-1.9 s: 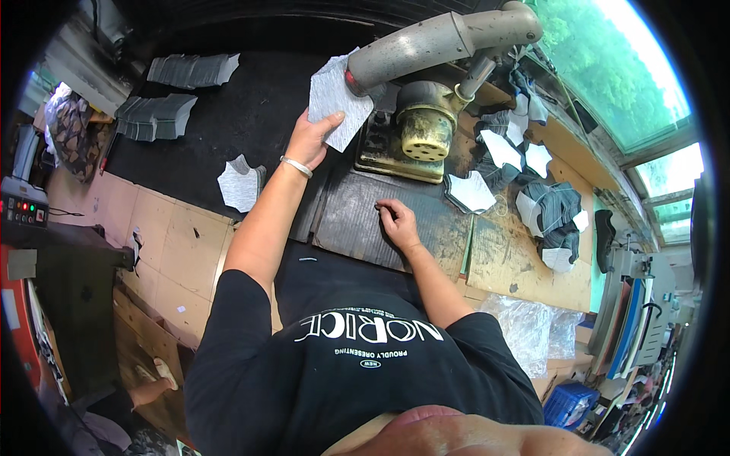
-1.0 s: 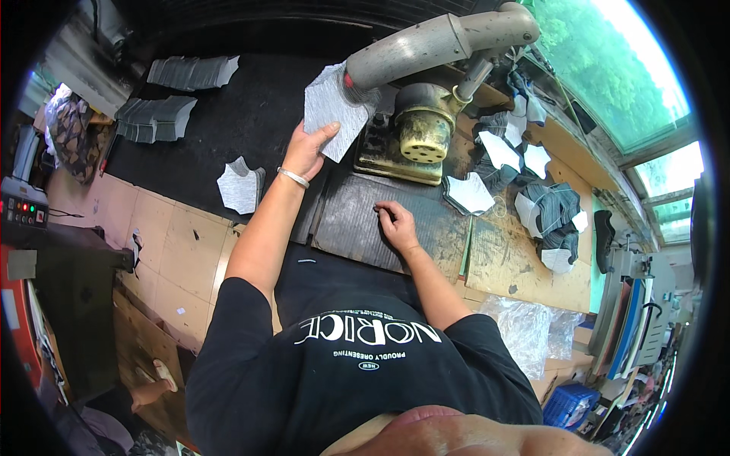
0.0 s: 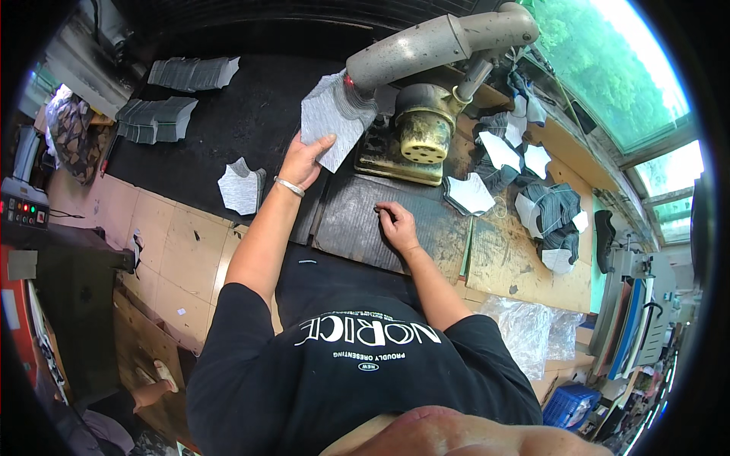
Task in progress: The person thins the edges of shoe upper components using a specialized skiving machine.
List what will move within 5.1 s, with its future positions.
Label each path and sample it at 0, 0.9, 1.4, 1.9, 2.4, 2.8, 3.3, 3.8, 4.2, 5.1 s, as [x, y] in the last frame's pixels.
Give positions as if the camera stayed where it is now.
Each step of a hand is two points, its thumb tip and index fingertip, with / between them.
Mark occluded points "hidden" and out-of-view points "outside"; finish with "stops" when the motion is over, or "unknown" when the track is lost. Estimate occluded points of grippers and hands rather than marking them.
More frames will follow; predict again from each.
stack of grey fabric shoe pieces: [334, 119] [330, 116] [329, 116] [314, 93] [326, 103] [329, 97] [350, 137] [362, 191] [371, 207] [241, 188]
left hand: [332, 136]/[328, 116] [326, 135]/[324, 117] [325, 136]/[324, 117] [312, 114]/[304, 96] [325, 121]/[321, 106] [332, 114]/[327, 99] [350, 154]/[350, 140] [352, 204]/[330, 176] [354, 215]/[361, 184] [238, 192]/[239, 185]

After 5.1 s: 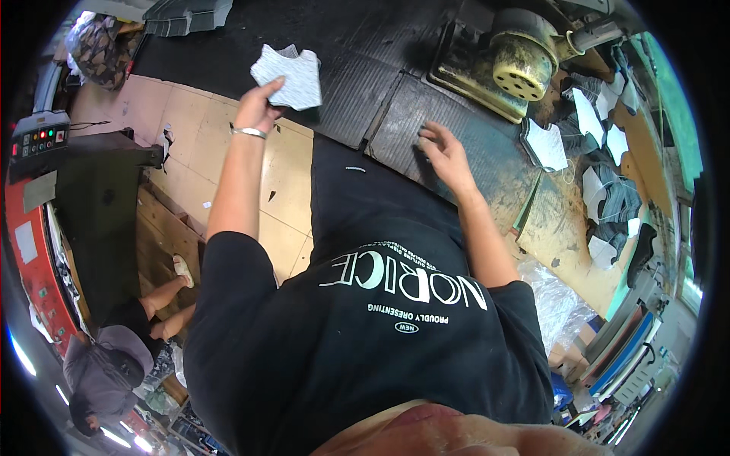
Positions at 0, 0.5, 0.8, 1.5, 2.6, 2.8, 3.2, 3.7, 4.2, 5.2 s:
stack of grey fabric shoe pieces: [287, 78] [266, 71] [281, 61] [280, 69] stops
stack of grey fabric shoe pieces: [544, 145] [544, 145] [540, 142] [495, 154] [470, 158] [472, 155] [467, 164] [470, 156] [462, 148] [381, 33]
left hand: [284, 80]/[286, 74] [267, 73]/[247, 70] [307, 65]/[274, 42] [440, 163]/[446, 124] [466, 174]/[473, 139] [463, 168]/[465, 131] [457, 171]/[459, 149] [459, 165]/[455, 137] [453, 154]/[461, 140] [383, 50]/[379, 35]
right hand: [422, 141]/[427, 124] [470, 145]/[471, 135] [554, 147]/[569, 144] [503, 170]/[519, 162] [499, 143]/[492, 131] [502, 152]/[497, 140] [503, 157]/[497, 145] [482, 173]/[487, 153] [486, 169]/[478, 159] [455, 143]/[455, 137]

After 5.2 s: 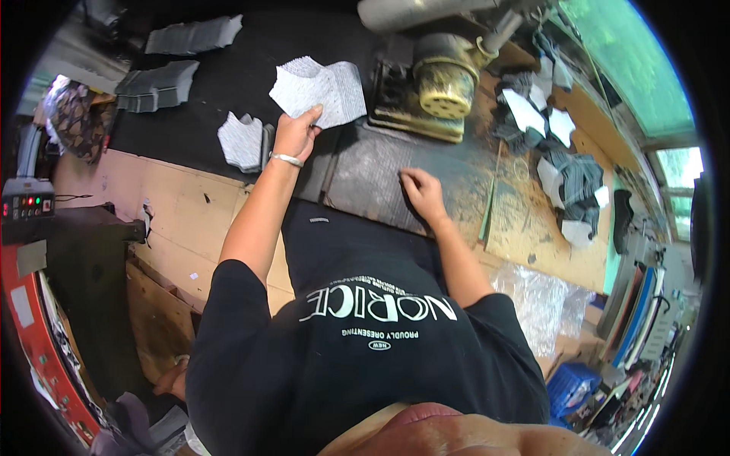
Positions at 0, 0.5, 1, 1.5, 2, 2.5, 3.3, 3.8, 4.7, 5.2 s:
stack of grey fabric shoe pieces: [317, 92] [311, 10] [318, 10] [329, 31] [342, 48] [336, 48] [310, 18] [310, 22] [327, 56] [319, 47]
left hand: [320, 109]/[315, 95] [320, 24]/[313, 14] [329, 26]/[323, 16] [337, 46]/[333, 37] [345, 65]/[340, 59] [338, 66]/[334, 59] [320, 33]/[316, 26] [319, 39]/[314, 29] [330, 75]/[324, 62] [322, 64]/[317, 55]

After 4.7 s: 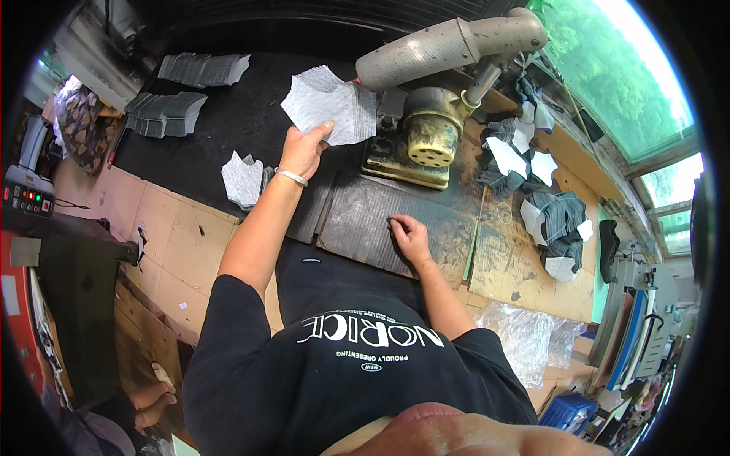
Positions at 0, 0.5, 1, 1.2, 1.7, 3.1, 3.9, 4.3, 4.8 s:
stack of grey fabric shoe pieces: [328, 106] [322, 97] [310, 71] [307, 68] [317, 89] [355, 163] [368, 172] [343, 138] [333, 80]
left hand: [330, 125]/[326, 112] [324, 114]/[320, 105] [317, 87]/[316, 80] [312, 83]/[312, 76] [315, 107]/[315, 99] [356, 178]/[352, 168] [363, 191]/[362, 180] [337, 157]/[334, 145] [329, 101]/[320, 88]

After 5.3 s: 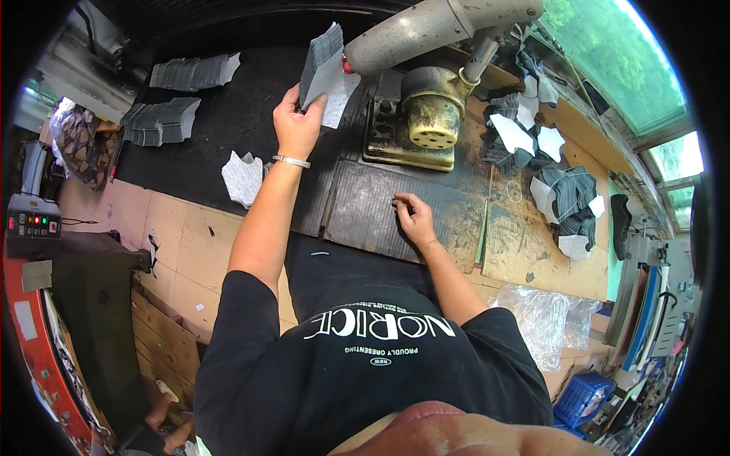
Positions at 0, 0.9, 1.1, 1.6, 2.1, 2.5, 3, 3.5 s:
stack of grey fabric shoe pieces: [327, 75] [338, 77] [341, 84] [336, 89] [342, 101] [338, 98] [339, 102] [333, 93]
left hand: [323, 98]/[313, 85] [334, 91]/[334, 81] [337, 98]/[337, 90] [331, 105]/[332, 94] [337, 114]/[337, 104] [332, 114]/[333, 103] [332, 117]/[332, 105] [326, 112]/[326, 99]

